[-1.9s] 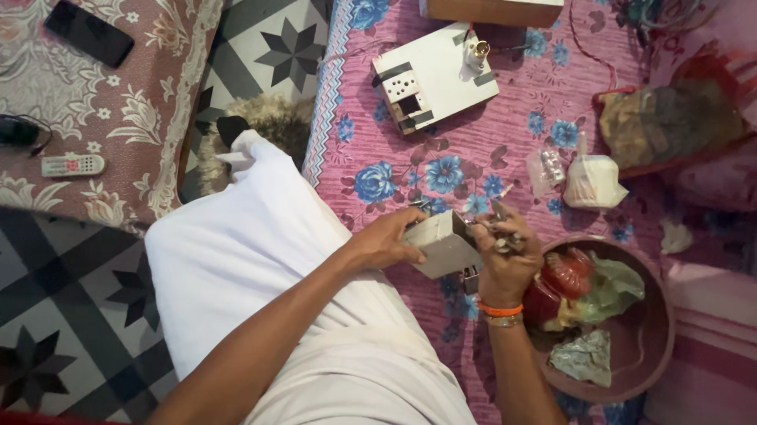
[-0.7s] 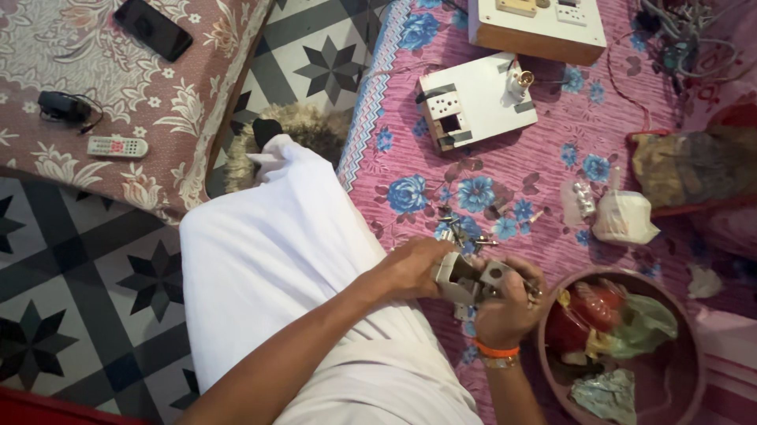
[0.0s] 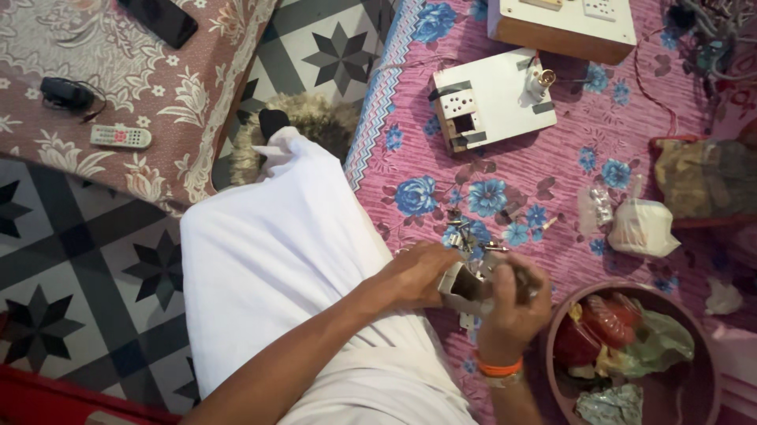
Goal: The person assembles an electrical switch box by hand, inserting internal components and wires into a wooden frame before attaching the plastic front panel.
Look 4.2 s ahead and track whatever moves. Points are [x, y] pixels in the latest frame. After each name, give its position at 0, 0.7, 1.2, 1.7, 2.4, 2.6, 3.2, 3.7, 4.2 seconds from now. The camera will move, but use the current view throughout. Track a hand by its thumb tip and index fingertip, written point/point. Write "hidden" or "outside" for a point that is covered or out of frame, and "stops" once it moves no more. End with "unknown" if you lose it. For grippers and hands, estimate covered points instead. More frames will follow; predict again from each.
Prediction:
small grey open box: [466, 287] [448, 283] [393, 200] [463, 277] [482, 305] [473, 305] [462, 309] [454, 311] [471, 208]
bunch of metal brackets and screws: [471, 240] [467, 225] [467, 259] [529, 282] [546, 302] [513, 319] [486, 320] [474, 308] [482, 205]
pile of small metal parts: hidden hidden hidden hidden [492, 270] [492, 270] [492, 270] [492, 270] [473, 280]
left hand: [452, 301]/[459, 276] [422, 286]/[434, 261] [389, 228]/[381, 182] [441, 288]/[452, 248] [455, 317]/[477, 275] [451, 321]/[471, 278] [442, 317]/[469, 283] [432, 315]/[461, 287] [456, 228]/[459, 184]
right hand: [504, 269]/[511, 256] [450, 228]/[478, 205] [457, 263]/[464, 250] [523, 261]/[530, 259] [559, 319]/[574, 307] [492, 315]/[514, 308] [469, 306]/[481, 300] [466, 305]/[480, 297] [440, 294]/[478, 262]

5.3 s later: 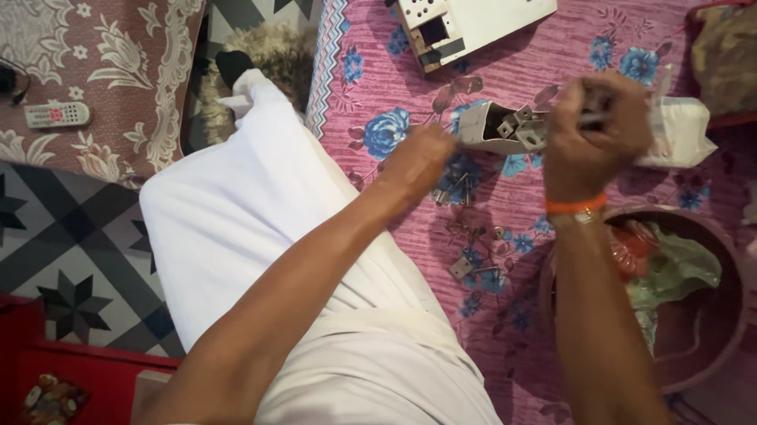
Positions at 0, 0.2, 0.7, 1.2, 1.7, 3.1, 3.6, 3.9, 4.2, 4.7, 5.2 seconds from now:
small grey open box: [499, 129] [498, 114] [487, 121] [458, 171] [458, 171] [569, 141] [565, 135] [550, 142] [542, 140] [520, 163] [483, 173]
pile of small metal parts: [589, 113] [538, 98] [511, 109] [493, 114] [518, 125] hidden hidden hidden hidden hidden hidden
left hand: [444, 146]/[450, 144] [482, 128]/[484, 121] [467, 142]/[473, 128] [456, 208]/[476, 177] [465, 214]/[464, 200] [512, 131]/[527, 111] [513, 132]/[518, 123] [516, 133]/[516, 123] [500, 138]/[509, 133] [486, 148]/[495, 114] [481, 152]/[493, 113]
right hand: [587, 83]/[589, 84] [524, 76]/[534, 80] [499, 79]/[506, 84] [464, 95]/[487, 96] [575, 146]/[574, 124] [624, 116]/[591, 132] [530, 143]/[570, 103] [523, 160]/[535, 127] [541, 142]/[544, 119] [637, 83]/[589, 98] [523, 126]/[518, 123]

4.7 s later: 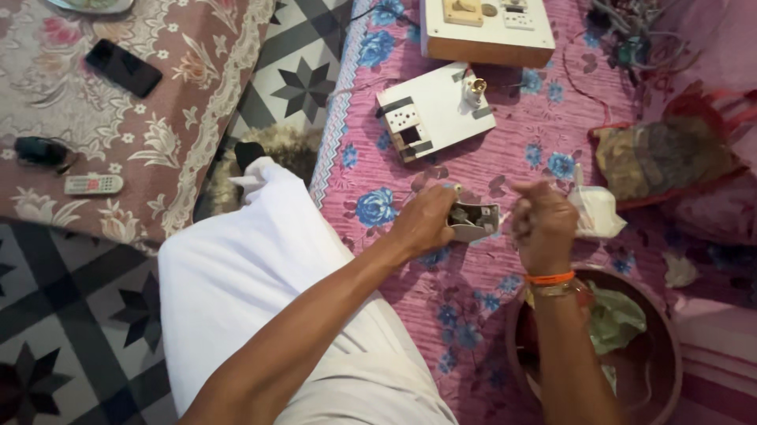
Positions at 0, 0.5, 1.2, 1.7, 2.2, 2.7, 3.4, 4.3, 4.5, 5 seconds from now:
small grey open box: [473, 221] [452, 229] [385, 235] [361, 242] [358, 248] [360, 254] [381, 249] [379, 242] [381, 243] [390, 246]
left hand: [451, 226]/[455, 202] [447, 230]/[453, 202] [396, 241]/[392, 208] [388, 243]/[381, 210] [387, 248]/[383, 212] [387, 247]/[385, 216] [384, 252]/[384, 214] [388, 257]/[395, 211] stops
right hand: [540, 182]/[514, 191] [475, 209]/[471, 207] [471, 254]/[475, 249] [452, 259]/[452, 254] [440, 247]/[442, 240] [398, 240]/[400, 229] [461, 276]/[462, 271] [454, 199]/[448, 177] [467, 225]/[464, 222] [447, 302]/[441, 293]

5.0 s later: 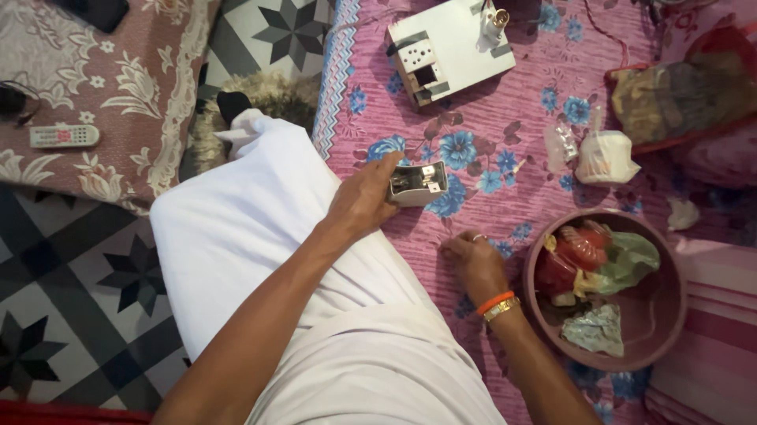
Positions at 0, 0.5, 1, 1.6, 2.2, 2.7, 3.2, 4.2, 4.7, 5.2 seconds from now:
small grey open box: [418, 183] [422, 190] [417, 191] [421, 193] [404, 205] [395, 209] [434, 220] [428, 220] [423, 217] [424, 215]
green plastic bag: [627, 260] [627, 260] [627, 260] [627, 260] [627, 260] [627, 260] [599, 270] [591, 273] [601, 268] [612, 267]
silver foil packet: [594, 328] [594, 328] [594, 328] [594, 328] [594, 328] [594, 328] [594, 328] [594, 328] [617, 324] [639, 320]
left hand: [395, 207]/[401, 153] [397, 207]/[400, 169] [396, 210]/[397, 173] [400, 212]/[401, 180] [394, 217]/[410, 191] [400, 220]/[412, 191] [403, 237]/[424, 190] [401, 241]/[421, 185] [396, 240]/[415, 190] [401, 241]/[416, 198]
right hand: [449, 252]/[444, 243] [453, 252]/[450, 246] [467, 263]/[478, 239] [447, 242]/[451, 237] [410, 212]/[411, 195] [418, 221]/[416, 199] [548, 299]/[578, 254] [599, 296]/[601, 293] [615, 305]/[610, 301] [633, 294]/[636, 277]

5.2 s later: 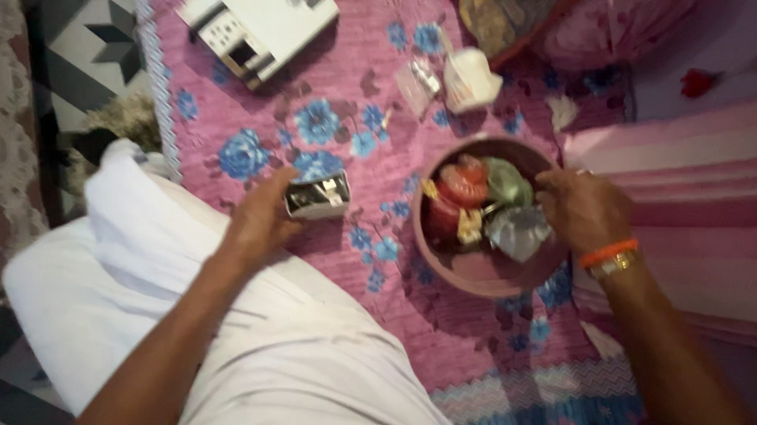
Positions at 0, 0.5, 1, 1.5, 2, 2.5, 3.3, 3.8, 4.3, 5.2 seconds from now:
small grey open box: [317, 196] [322, 207] [323, 201] [301, 205] [311, 188] [316, 200] [316, 200] [316, 200] [316, 200] [326, 208]
small clear packet of metal parts: [419, 84] [420, 97] [421, 93] [304, 208] [317, 210] [314, 197] [309, 201] [290, 186] [310, 201] hidden
silver foil packet: [520, 230] [495, 233] stops
small white stick: [386, 118] [386, 118] [386, 118] [386, 118] [386, 118] [386, 118] [386, 118] [350, 152] hidden hidden
left hand: [305, 230]/[303, 183] [303, 231]/[302, 192] [313, 227]/[305, 193] [317, 221]/[306, 170] [315, 220]/[309, 213] [308, 196]/[297, 193] [313, 222]/[304, 202] [282, 192]/[287, 177] [325, 218]/[316, 211] [328, 215]/[322, 214]
right hand: [541, 201]/[541, 184] [419, 121]/[433, 79] [425, 100]/[429, 71] [334, 208]/[315, 196] [342, 204]/[325, 198] [342, 212]/[336, 200] [381, 150]/[381, 136] [366, 163]/[359, 162] [350, 207]/[344, 198] [449, 114]/[486, 69]

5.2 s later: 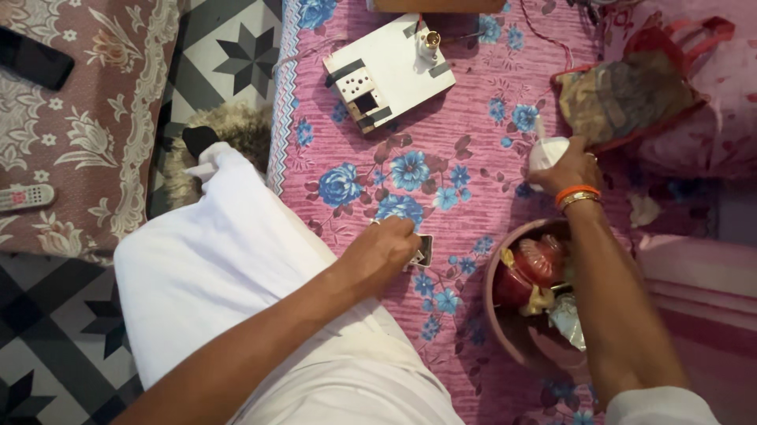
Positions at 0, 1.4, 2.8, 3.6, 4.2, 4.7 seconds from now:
small grey open box: [418, 250] [408, 246] [403, 252] stops
small clear packet of metal parts: hidden [405, 237] [392, 246] stops
white plastic-wrapped bundle: [549, 158] [577, 197] stops
red plastic bag bundle: [531, 272] [531, 272] [513, 299] outside [592, 278] [583, 278]
green plastic bag: [589, 267] [589, 267] [552, 278] [731, 283] [633, 310] [584, 323]
left hand: [408, 253]/[402, 252] [392, 232]/[383, 232] [375, 269]/[393, 225] [374, 272]/[384, 235] [371, 270]/[384, 232] [373, 270]/[388, 227]
right hand: [528, 178]/[573, 145] [490, 294]/[523, 245] [484, 314]/[538, 282] outside [608, 266]/[621, 255] [519, 326]/[497, 297]

